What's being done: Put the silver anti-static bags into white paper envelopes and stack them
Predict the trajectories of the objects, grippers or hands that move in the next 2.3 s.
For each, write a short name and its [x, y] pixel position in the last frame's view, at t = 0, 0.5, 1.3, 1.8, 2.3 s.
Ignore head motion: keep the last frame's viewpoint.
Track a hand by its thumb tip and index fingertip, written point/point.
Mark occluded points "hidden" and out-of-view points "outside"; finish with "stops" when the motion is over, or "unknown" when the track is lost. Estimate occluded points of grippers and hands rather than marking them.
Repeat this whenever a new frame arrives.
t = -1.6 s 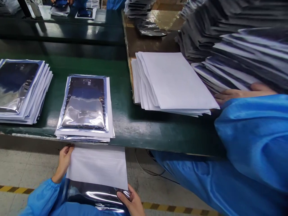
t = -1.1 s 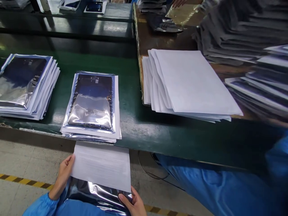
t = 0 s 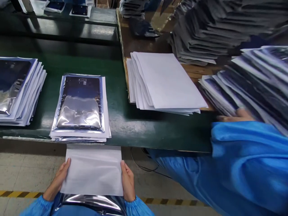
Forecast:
white paper envelope: [93, 170] [92, 186] [107, 185] [217, 91] [170, 75]
left hand: [71, 158]/[72, 161] [65, 177]/[66, 182] [77, 208]/[85, 188] [78, 168]/[89, 150] [49, 147]/[56, 141]
right hand: [121, 160]/[114, 159] [121, 185]/[117, 186] [137, 208]/[135, 187] [232, 133]/[236, 122] [147, 117]/[154, 110]

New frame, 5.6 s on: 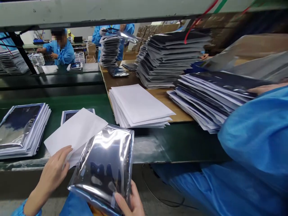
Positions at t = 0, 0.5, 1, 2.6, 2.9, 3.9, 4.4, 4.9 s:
silver anti-static bag: [105, 167] [106, 167] [106, 165] outside outside outside hidden hidden
white paper envelope: [74, 136] [77, 136] [78, 137] [96, 195] outside [99, 205] [94, 211] [127, 139]
left hand: [67, 160]/[73, 150] [66, 174]/[66, 176] [67, 178]/[68, 177] [64, 197]/[71, 201] outside outside outside unknown
right hand: [119, 192]/[123, 175] [115, 187]/[122, 173] [113, 187]/[120, 173] [125, 194]/[124, 188] outside outside/[128, 215] outside/[113, 202] [154, 170]/[154, 158]

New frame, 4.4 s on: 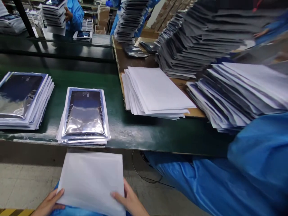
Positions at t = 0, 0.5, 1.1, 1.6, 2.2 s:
white paper envelope: [92, 182] [139, 123] [161, 85] [158, 89] [158, 89]
right hand: [112, 193]/[110, 176] [173, 156]/[167, 145] [161, 95]/[168, 92] [118, 127]/[117, 124] [100, 116]/[103, 120]

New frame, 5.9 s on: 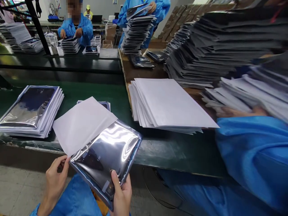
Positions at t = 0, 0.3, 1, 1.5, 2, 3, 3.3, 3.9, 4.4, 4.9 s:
silver anti-static bag: [108, 158] [107, 156] [102, 170] [95, 212] outside [104, 214] outside [128, 214] [146, 207] [143, 204]
white paper envelope: [83, 124] [82, 126] [71, 145] [93, 169] [105, 192] [100, 190] [104, 191] [108, 192] [115, 195] [111, 194]
left hand: [69, 160]/[69, 158] [68, 164]/[69, 163] [58, 163]/[62, 159] [72, 174]/[74, 169] [76, 189]/[81, 190] [78, 208]/[72, 181] [81, 210]/[78, 187] [83, 204]/[83, 189] [95, 178]/[95, 176] [93, 178]/[93, 178]
right hand: [115, 170]/[121, 161] [116, 169]/[119, 159] [112, 193]/[116, 179] [130, 172]/[125, 168] [137, 207]/[138, 201] [128, 207]/[128, 202] outside/[134, 207] [142, 206]/[143, 210] [159, 205]/[150, 197] [151, 201]/[152, 196]

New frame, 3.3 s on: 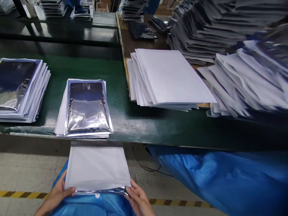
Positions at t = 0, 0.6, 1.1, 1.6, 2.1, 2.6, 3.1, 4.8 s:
silver anti-static bag: [101, 191] [120, 183] [136, 176] [132, 174] [131, 174] [127, 175] [117, 188] hidden
white paper envelope: [98, 167] [102, 168] [108, 169] [105, 169] [98, 168] [97, 167] [100, 169] [226, 58]
left hand: [76, 186]/[73, 167] [78, 181]/[79, 168] [89, 158]/[89, 156] [88, 158]/[87, 158] [83, 158]/[83, 158] [82, 158]/[81, 160] [80, 157]/[80, 159] [58, 132]/[64, 128]
right hand: [128, 188]/[124, 177] [132, 176]/[132, 178] [147, 173]/[139, 168] [140, 171]/[140, 166] [153, 174]/[152, 174] [132, 169]/[129, 168] [140, 184]/[140, 186] [224, 92]/[213, 88]

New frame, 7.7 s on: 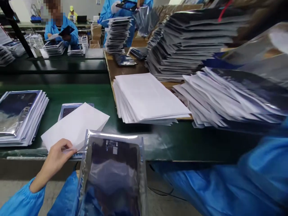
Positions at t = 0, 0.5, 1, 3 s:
silver anti-static bag: hidden hidden [102, 170] outside
white paper envelope: [74, 128] [75, 129] [74, 134] [88, 177]
left hand: [76, 149]/[72, 151] [67, 140]/[65, 144] [60, 170]/[59, 162] [62, 179]/[68, 181]

